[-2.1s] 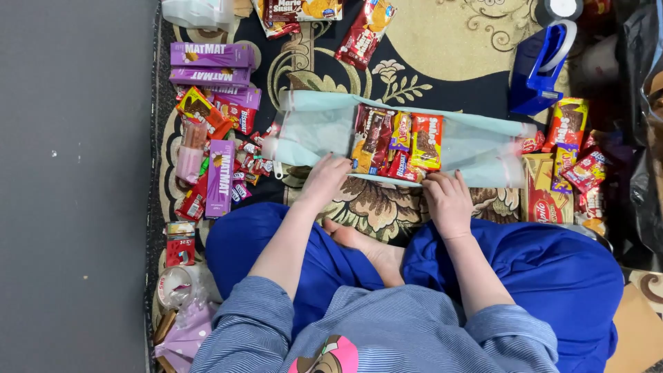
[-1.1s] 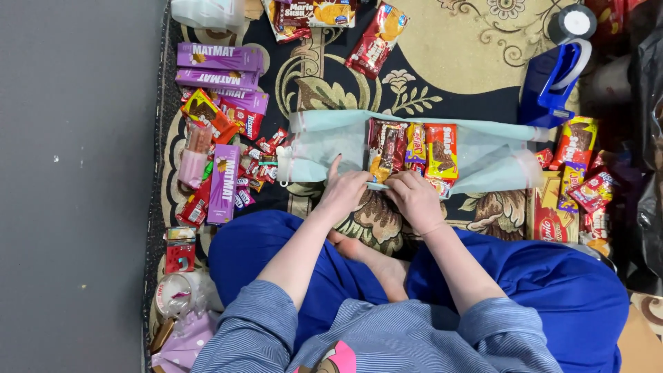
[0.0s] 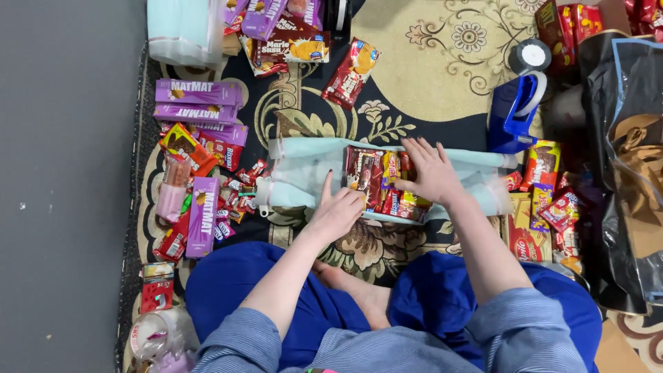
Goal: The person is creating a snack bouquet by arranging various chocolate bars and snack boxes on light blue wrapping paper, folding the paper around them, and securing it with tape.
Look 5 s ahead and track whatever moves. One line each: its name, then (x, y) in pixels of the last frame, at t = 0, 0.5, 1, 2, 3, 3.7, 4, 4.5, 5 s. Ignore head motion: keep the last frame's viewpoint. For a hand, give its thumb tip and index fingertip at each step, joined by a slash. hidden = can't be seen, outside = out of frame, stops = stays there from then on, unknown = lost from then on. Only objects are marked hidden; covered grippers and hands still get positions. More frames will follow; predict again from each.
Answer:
light blue wrapping paper with snack bundle: (386, 180) (372, 181) (380, 181) (393, 166) (375, 169) (375, 158) (381, 152) (377, 154) (377, 162)
left hand: (360, 210)/(363, 205) (340, 198)/(341, 203) (350, 188)/(345, 194) (445, 185)/(423, 137) (342, 186)/(336, 173) (356, 131)/(363, 123) (372, 135)/(377, 117) (364, 197)/(364, 163) (352, 197)/(362, 174)
right hand: (391, 184)/(404, 141) (381, 187)/(395, 154) (399, 193)/(412, 167) (404, 184)/(402, 178) (401, 199)/(411, 190) (401, 191)/(402, 179) (397, 190)/(391, 190) (410, 183)/(403, 161) (403, 181)/(412, 164)

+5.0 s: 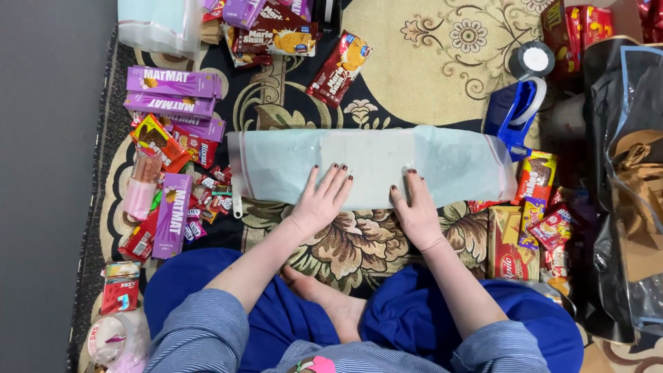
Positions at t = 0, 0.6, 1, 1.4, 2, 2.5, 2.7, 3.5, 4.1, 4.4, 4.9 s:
strip of clear tape: hidden hidden hidden hidden hidden hidden hidden (516, 168) (511, 185) (513, 185) (525, 159)
left hand: (340, 201)/(352, 179) (327, 198)/(345, 172) (329, 198)/(348, 172) (337, 209)/(348, 174) (337, 194)/(355, 176) (326, 193)/(356, 178) (327, 192)/(358, 176) (331, 191)/(359, 175) stops
right hand: (394, 189)/(405, 171) (395, 202)/(404, 176) (426, 221)/(435, 177) (395, 201)/(381, 180) (398, 206)/(406, 179) (526, 147)/(529, 139) (518, 138)/(522, 136) (523, 180)/(526, 185) (516, 209)/(518, 210) (524, 209)/(523, 212) (524, 166)/(528, 165)

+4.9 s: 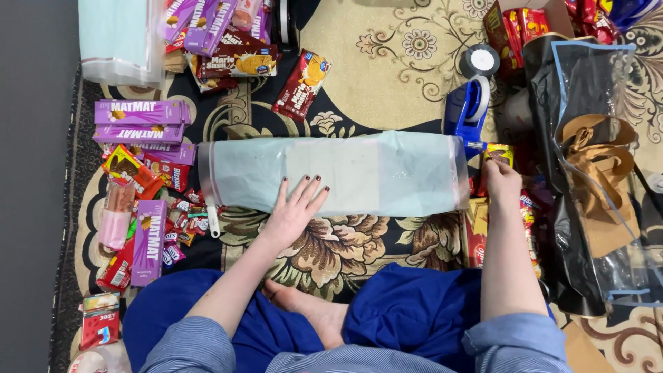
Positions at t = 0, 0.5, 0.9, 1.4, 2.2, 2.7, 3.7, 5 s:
strip of clear tape: (485, 155) (475, 156) (497, 159) (555, 161) (397, 235) (372, 243) (334, 166) (331, 167)
left hand: (305, 208)/(328, 190) (303, 208)/(327, 189) (319, 224)/(322, 190) (321, 211)/(315, 187) (366, 260)/(370, 263) (358, 266)/(363, 263) (336, 201)/(333, 192) (331, 198)/(330, 192)
right hand: (484, 162)/(488, 160) (475, 154)/(478, 163) (506, 161)/(504, 160) (569, 175)/(581, 165) (425, 206)/(419, 192) (387, 225)/(382, 213) (338, 139)/(334, 133) (340, 196)/(343, 195)

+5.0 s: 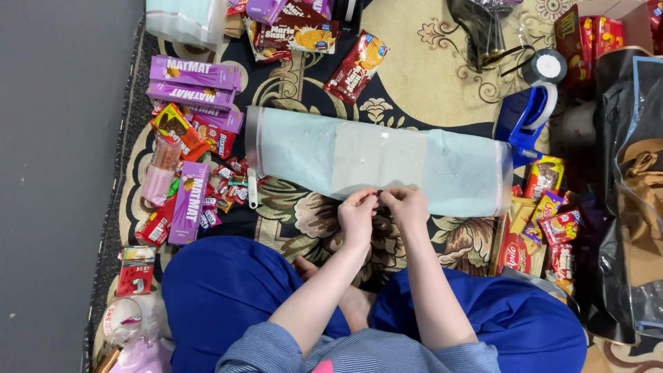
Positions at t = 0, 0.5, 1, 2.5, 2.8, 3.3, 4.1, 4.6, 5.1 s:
strip of clear tape: hidden hidden hidden hidden hidden hidden (532, 173) (519, 179) (394, 207)
left hand: (377, 198)/(376, 191) (365, 199)/(367, 183) (364, 204)/(367, 186) (362, 211)/(374, 177) (353, 205)/(373, 180) (354, 207)/(373, 177) (353, 206)/(373, 174) (357, 207)/(375, 176) (364, 207)/(384, 181)
right hand: (384, 197)/(386, 196) (387, 198)/(385, 201) (377, 205)/(376, 206) (387, 210)/(397, 182) (389, 204)/(398, 184) (468, 185)/(473, 175) (535, 183)/(538, 184) (520, 186)/(522, 186) (396, 215)/(396, 214)

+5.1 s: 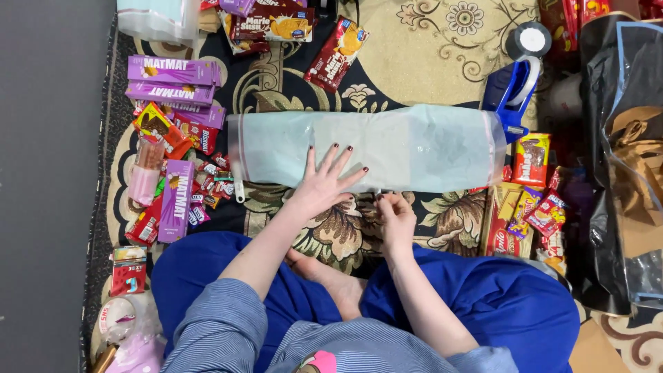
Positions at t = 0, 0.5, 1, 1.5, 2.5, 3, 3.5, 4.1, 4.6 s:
light blue wrapping paper with snack bundle: (363, 150) (364, 153) (361, 154) (362, 154) (363, 155) (464, 171) (412, 226) (377, 183) (370, 178)
strip of clear tape: (379, 193) (364, 195) (362, 196) (362, 188) hidden hidden hidden hidden hidden
left hand: (350, 194)/(367, 167) (348, 196)/(371, 178) (345, 194)/(369, 176) (353, 179)/(362, 155) (364, 113)/(357, 127) (348, 162)/(377, 155) (366, 181)/(376, 187) (355, 160)/(356, 137) (360, 163)/(345, 147)
right hand: (381, 201)/(381, 200) (367, 200)/(368, 200) (365, 204)/(367, 202) (366, 194)/(367, 203) (376, 182)/(372, 189) (422, 215)/(436, 202) (464, 216)/(470, 204) (397, 224)/(405, 196) (390, 221)/(399, 198)

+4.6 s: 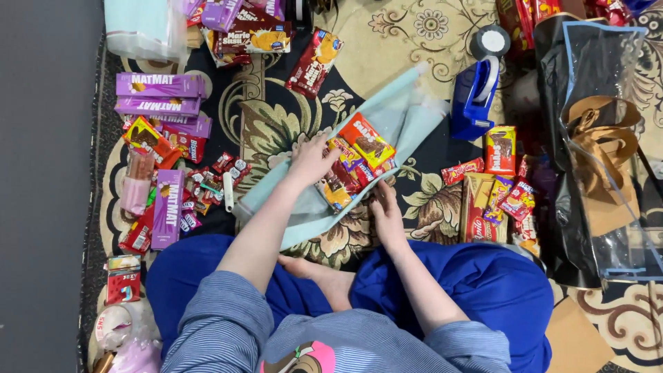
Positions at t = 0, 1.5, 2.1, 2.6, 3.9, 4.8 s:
light blue wrapping paper with snack bundle: (352, 163) (359, 132) (352, 140) (355, 135) stops
left hand: (342, 149)/(328, 136) (317, 185)/(321, 166) (327, 185)/(317, 162) (315, 180)/(308, 164) (326, 186)/(325, 171) (322, 191)/(336, 187)
right hand: (373, 202)/(380, 180) (381, 177)/(386, 166) (374, 178)/(377, 167) (373, 184)/(378, 177) (365, 201)/(372, 182) (361, 199)/(349, 187)

